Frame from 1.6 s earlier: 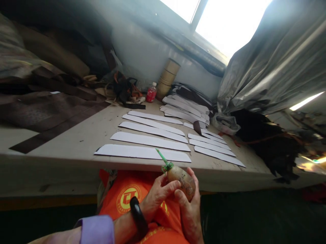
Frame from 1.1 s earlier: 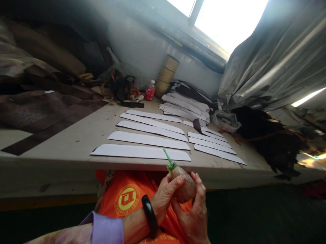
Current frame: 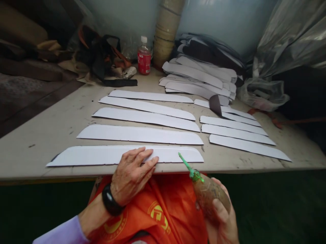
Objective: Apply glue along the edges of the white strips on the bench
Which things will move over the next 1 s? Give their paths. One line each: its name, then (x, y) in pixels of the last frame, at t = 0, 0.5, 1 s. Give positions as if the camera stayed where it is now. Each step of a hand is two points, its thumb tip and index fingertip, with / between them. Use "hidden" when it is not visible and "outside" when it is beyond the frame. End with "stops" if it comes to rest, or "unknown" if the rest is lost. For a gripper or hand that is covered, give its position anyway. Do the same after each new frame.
glue squeeze bottle with green nozzle: (210, 197) (202, 190) (200, 186)
right hand: (214, 196)/(213, 182) (195, 189)/(208, 179) (193, 186)/(204, 177)

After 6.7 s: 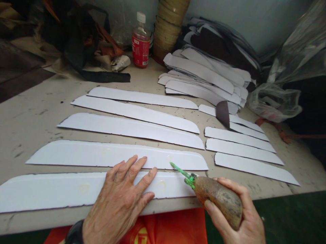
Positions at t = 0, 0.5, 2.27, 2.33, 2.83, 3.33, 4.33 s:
glue squeeze bottle with green nozzle: (216, 199) hidden (163, 144) (155, 142) (152, 139) (160, 132) (151, 120)
left hand: (152, 189)/(157, 171) (132, 177)/(145, 159) (78, 134)/(97, 131) (78, 134)/(96, 132) (78, 134)/(96, 132) (93, 119)/(106, 112) (91, 118)/(104, 111)

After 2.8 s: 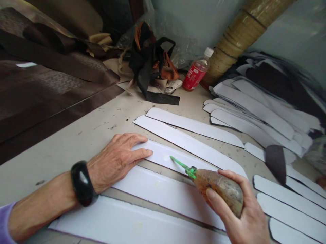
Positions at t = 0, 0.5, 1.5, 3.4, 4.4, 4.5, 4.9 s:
glue squeeze bottle with green nozzle: (216, 189) (224, 180) (212, 160) (296, 219) (262, 195) (266, 196) (268, 188)
left hand: (140, 155)/(152, 155) (151, 140)/(161, 134) (150, 140)/(162, 134) (187, 157)/(195, 153) (189, 165)/(198, 159) unknown
right hand: (210, 185)/(217, 176) (220, 173)/(224, 167) (210, 154)/(214, 150) (296, 211)/(290, 203) (260, 191)/(262, 185) (263, 191)/(264, 185) (273, 183)/(266, 177)

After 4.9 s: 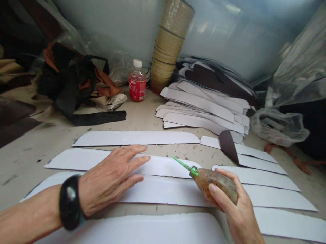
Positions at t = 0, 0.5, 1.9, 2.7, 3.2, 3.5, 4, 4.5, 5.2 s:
glue squeeze bottle with green nozzle: (214, 186) (205, 164) outside hidden hidden hidden hidden hidden outside
left hand: (139, 173)/(150, 160) (134, 163)/(141, 149) outside outside outside outside outside outside/(252, 243) outside
right hand: (211, 181)/(215, 173) (200, 161)/(208, 155) outside/(283, 243) unknown

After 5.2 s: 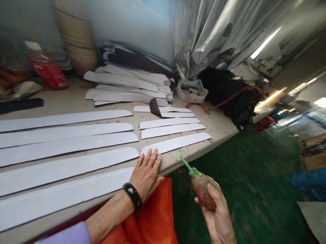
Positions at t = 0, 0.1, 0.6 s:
glue squeeze bottle with green nozzle: (203, 190) (205, 199) (223, 229)
left hand: (163, 176)/(161, 156) (165, 175)/(163, 156) (164, 168)/(164, 155)
right hand: (208, 184)/(207, 178) (211, 191)/(210, 184) (232, 225)/(226, 208)

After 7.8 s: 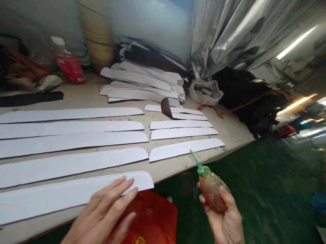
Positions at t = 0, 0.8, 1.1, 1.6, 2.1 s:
glue squeeze bottle with green nozzle: (213, 190) (210, 168) (210, 169) (210, 167) (209, 166)
right hand: (220, 186)/(214, 178) (208, 163)/(211, 160) (210, 164)/(212, 160) (206, 163)/(211, 160) (206, 161)/(211, 160)

